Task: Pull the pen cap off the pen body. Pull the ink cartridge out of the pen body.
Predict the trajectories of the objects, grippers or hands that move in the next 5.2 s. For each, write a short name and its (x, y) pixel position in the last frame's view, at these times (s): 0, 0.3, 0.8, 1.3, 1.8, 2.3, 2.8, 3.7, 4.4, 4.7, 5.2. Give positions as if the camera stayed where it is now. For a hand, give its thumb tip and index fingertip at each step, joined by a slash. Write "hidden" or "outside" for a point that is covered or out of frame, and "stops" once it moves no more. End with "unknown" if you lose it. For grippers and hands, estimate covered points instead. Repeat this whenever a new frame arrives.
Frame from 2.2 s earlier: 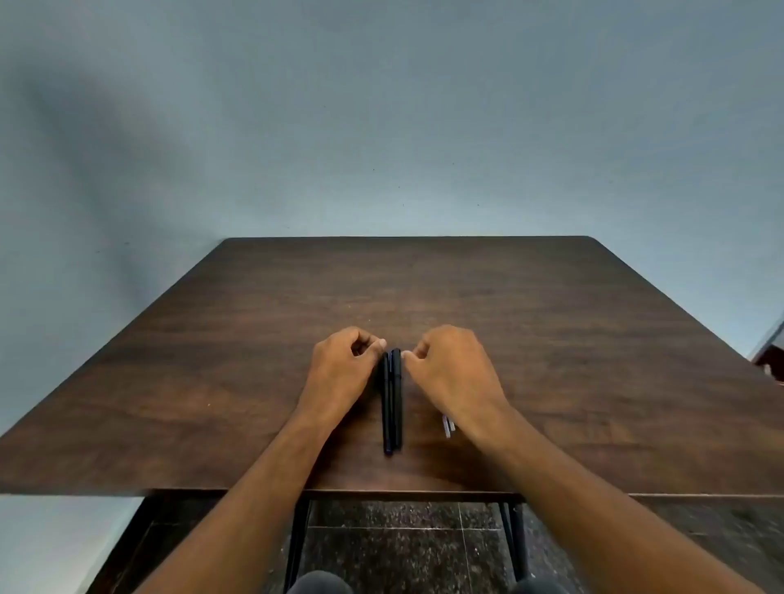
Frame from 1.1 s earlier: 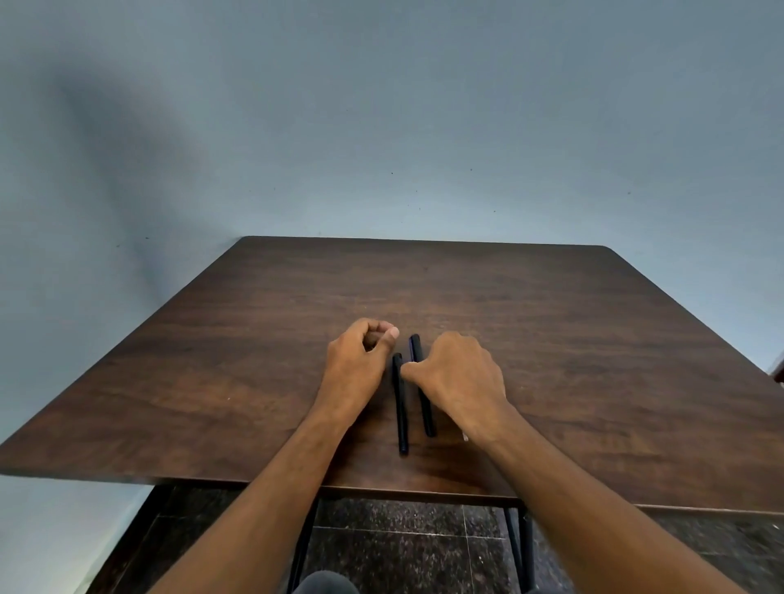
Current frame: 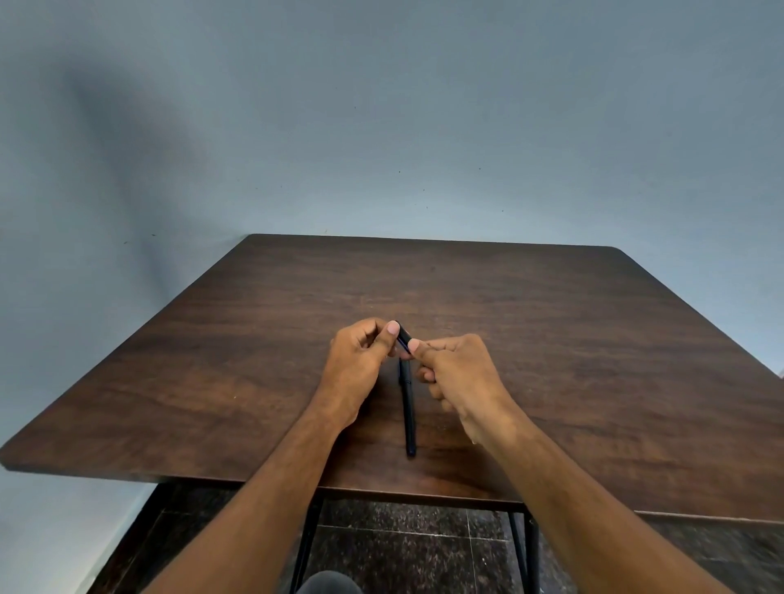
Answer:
black pen barrel: hidden hidden hidden (447, 391) (450, 411) (453, 414) (443, 415) (435, 400) (433, 398) (432, 402) (428, 422)
black pen cap: (403, 337) (403, 337) (402, 337) (388, 321) (368, 358) hidden hidden hidden hidden hidden hidden
blue and black pen tip section: hidden hidden hidden (408, 338) (412, 357) (414, 358) (406, 356) (386, 363) stops
left hand: (394, 324)/(405, 343) (394, 323)/(405, 340) (394, 321)/(403, 337) (376, 304)/(386, 315) (375, 356)/(369, 364) (372, 354)/(360, 365) (390, 346)/(404, 340) (393, 364)/(397, 365) (398, 372)/(399, 364) (398, 370)/(401, 362) (397, 364)/(395, 376)
right hand: (412, 338)/(397, 356) (408, 335)/(396, 352) (407, 334)/(393, 353) (415, 351)/(402, 364) (432, 381)/(410, 388) (431, 379)/(411, 387) (417, 377)/(401, 385) (403, 384)/(395, 387) (407, 380)/(393, 376) (403, 381)/(395, 386) (399, 383)/(393, 376)

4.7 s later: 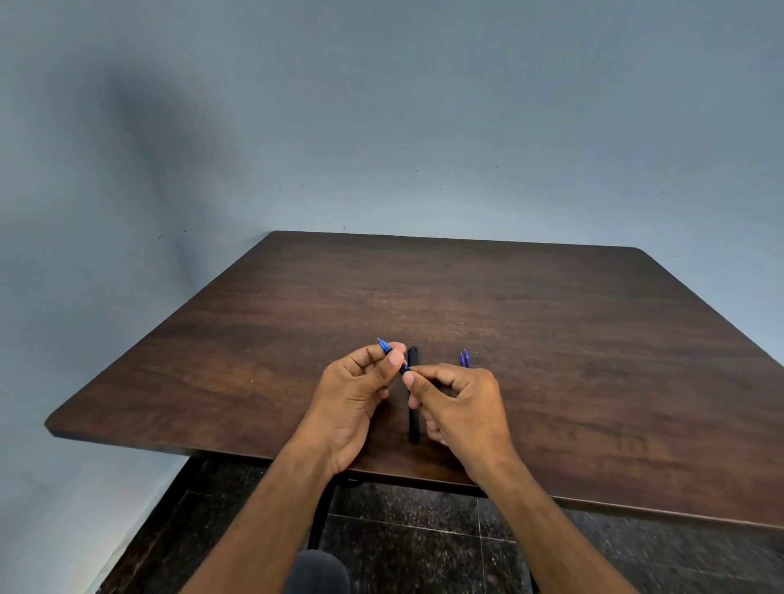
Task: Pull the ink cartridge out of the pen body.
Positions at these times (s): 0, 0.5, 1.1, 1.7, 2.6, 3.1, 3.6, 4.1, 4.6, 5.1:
black pen barrel: (435, 392) (429, 409) (430, 413) (421, 416) (423, 413) (424, 413) (424, 413) (424, 414) (434, 419) (437, 417)
blue and black pen tip section: (391, 353) (388, 353) (390, 352) (388, 352) (392, 350) (391, 351) (392, 351) (385, 348) (375, 340) (352, 331)
left hand: (402, 360)/(407, 354) (401, 354)/(400, 366) (394, 361)/(407, 344) (395, 349)/(407, 349) (395, 359)/(404, 348) (390, 357)/(403, 348) (386, 355)/(404, 344) (391, 355)/(393, 347) (381, 344)/(384, 344) (356, 328)/(351, 327)
right hand: (408, 371)/(400, 375) (404, 373)/(397, 365) (404, 374)/(400, 367) (395, 384)/(397, 379) (401, 382)/(403, 380) (402, 384)/(404, 379) (402, 383)/(402, 376) (399, 382)/(402, 356) (402, 387)/(401, 372) (406, 385)/(405, 373)

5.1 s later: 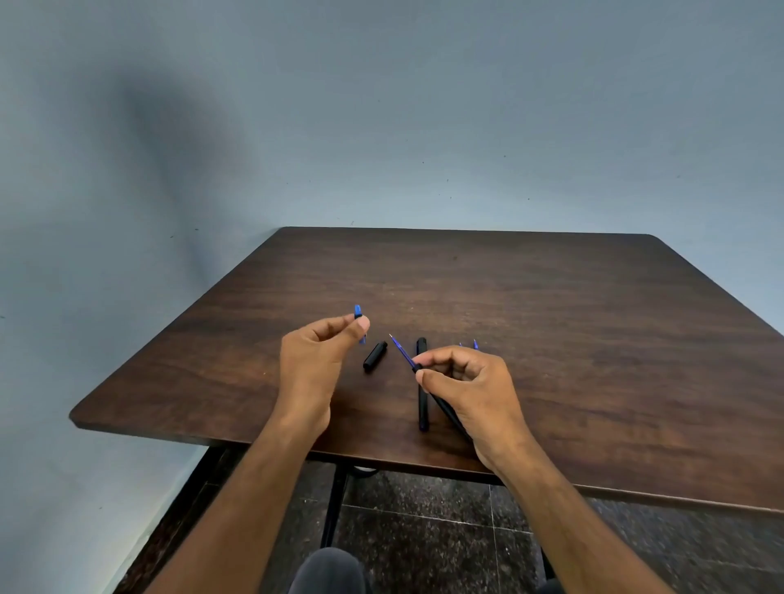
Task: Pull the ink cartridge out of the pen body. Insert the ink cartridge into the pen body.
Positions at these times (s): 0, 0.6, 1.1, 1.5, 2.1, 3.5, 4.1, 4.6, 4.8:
black pen barrel: (446, 407) (441, 409) (442, 409) (442, 407) (439, 404) (437, 408) (438, 410) (413, 421) (402, 414)
blue and black pen tip section: (360, 323) (369, 376) stops
blue ink cartridge: (405, 355) (409, 356) (409, 358) (409, 355) (402, 352) (325, 350) (317, 373) stops
left hand: (364, 320)/(360, 319) (381, 377)/(367, 366) (384, 371)/(367, 365) (375, 359)/(376, 354) (399, 340)/(403, 350) (338, 347)/(332, 353) (388, 363)/(388, 356) (420, 388)/(407, 377) (417, 387)/(408, 373)

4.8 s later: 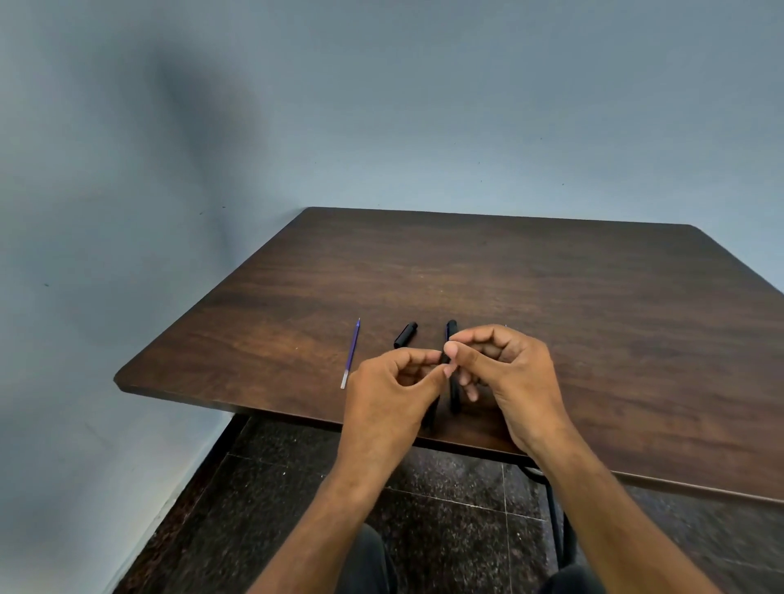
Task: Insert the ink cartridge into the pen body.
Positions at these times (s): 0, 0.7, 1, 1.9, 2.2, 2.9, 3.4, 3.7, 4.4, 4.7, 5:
black pen barrel: (436, 392) (387, 377) (393, 373) (461, 372) (463, 372) (456, 370) (442, 368) (440, 366) (437, 373) (443, 367) (443, 369)
blue ink cartridge: (512, 331) (512, 331) (512, 331) (512, 331) (530, 357) (535, 358) (533, 358) (544, 361) (520, 314) (526, 303) (523, 303)
blue ink cartridge: (487, 328) (487, 328) (487, 328) (487, 328) (487, 328) (513, 360) (465, 360) stops
left hand: (453, 365)/(443, 352) (395, 374)/(393, 368) (401, 372)/(399, 363) (469, 370)/(468, 362) (472, 372)/(471, 364) (464, 369)/(463, 359) (457, 348)/(458, 337) (458, 344)/(459, 332) (454, 355)/(457, 343) stops
right hand: (450, 347)/(454, 342) (458, 345)/(469, 372) (454, 348)/(466, 369) (522, 352)/(534, 365) (520, 353)/(534, 361) (515, 343)/(531, 345) (506, 353)/(533, 348) (516, 346)/(536, 342) (521, 317)/(527, 322) (529, 307)/(533, 309) (522, 307)/(524, 309)

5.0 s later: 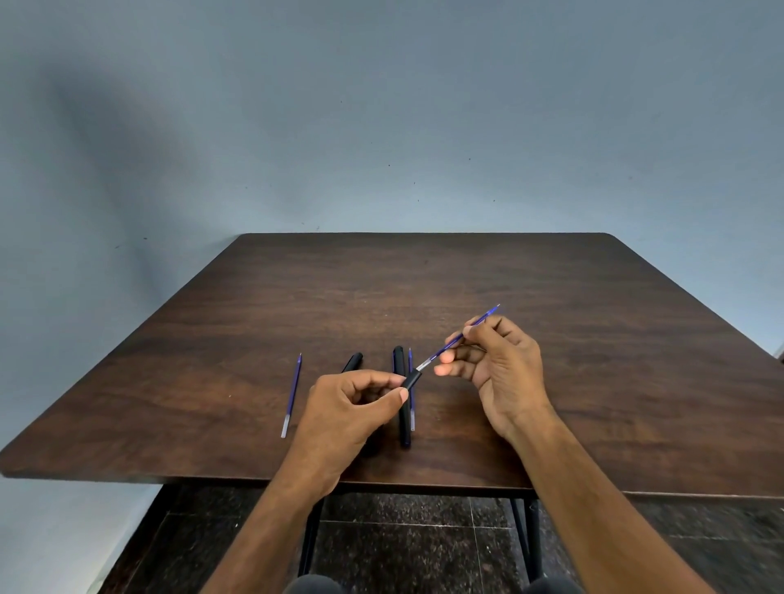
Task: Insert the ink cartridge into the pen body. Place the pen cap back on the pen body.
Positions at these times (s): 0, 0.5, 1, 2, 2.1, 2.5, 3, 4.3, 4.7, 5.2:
black pen barrel: (391, 404) (390, 403) (389, 402) (381, 395) (374, 390) (318, 369) (309, 377) (347, 380) (356, 381) (360, 385)
blue and black pen tip section: (348, 389) (348, 389) (348, 389) (348, 389) (348, 389) (348, 389) (342, 401) (437, 328) (454, 327) (440, 332)
blue ink cartridge: (458, 338) (456, 340) (428, 355) (411, 350) (401, 341) (337, 331) (330, 339) (389, 350) (400, 353) (403, 358)
left hand: (405, 392)/(406, 380) (403, 392)/(406, 380) (404, 390)/(408, 376) (397, 384)/(397, 368) (389, 377)/(389, 366) (328, 364)/(323, 354) (324, 372)/(319, 365) (363, 375)/(367, 358) (371, 381)/(373, 361) (374, 386)/(376, 365)
right hand: (465, 330)/(466, 332) (461, 331)/(462, 334) (422, 358)/(425, 356) (445, 324)/(426, 340) (437, 337)/(428, 347) (367, 369)/(367, 369) (338, 382)/(361, 375) (436, 334)/(442, 314) (451, 332)/(445, 329) (435, 336)/(429, 336)

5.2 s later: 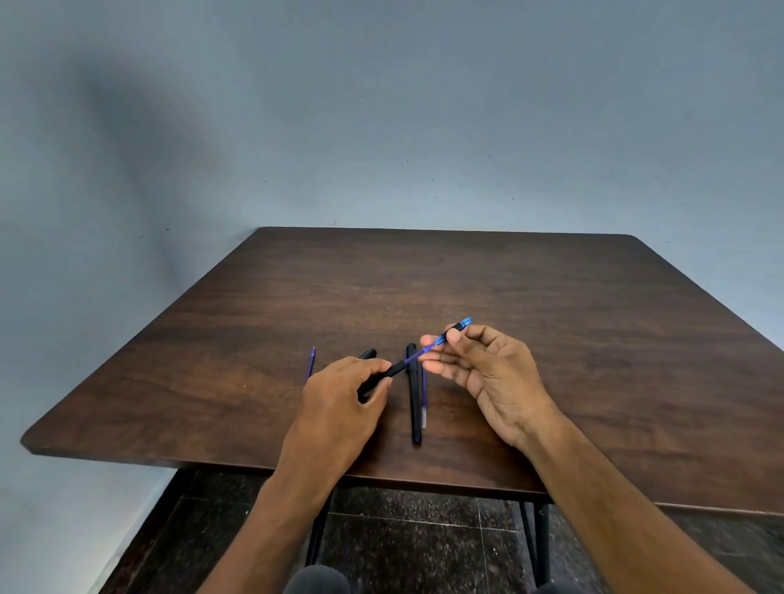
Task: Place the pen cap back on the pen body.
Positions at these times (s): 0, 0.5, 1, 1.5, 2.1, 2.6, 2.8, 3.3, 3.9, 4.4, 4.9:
blue and black pen tip section: (454, 331) (426, 351) (428, 359) stops
right hand: (449, 334)/(443, 334) (422, 360)/(418, 354) (419, 365)/(418, 361) (418, 363)/(419, 349) (420, 344)/(432, 376) (424, 362)/(423, 357) (420, 356)/(426, 364) (426, 360)/(425, 353) (420, 365)/(421, 351) (415, 355)/(426, 368) (420, 362)/(423, 364)

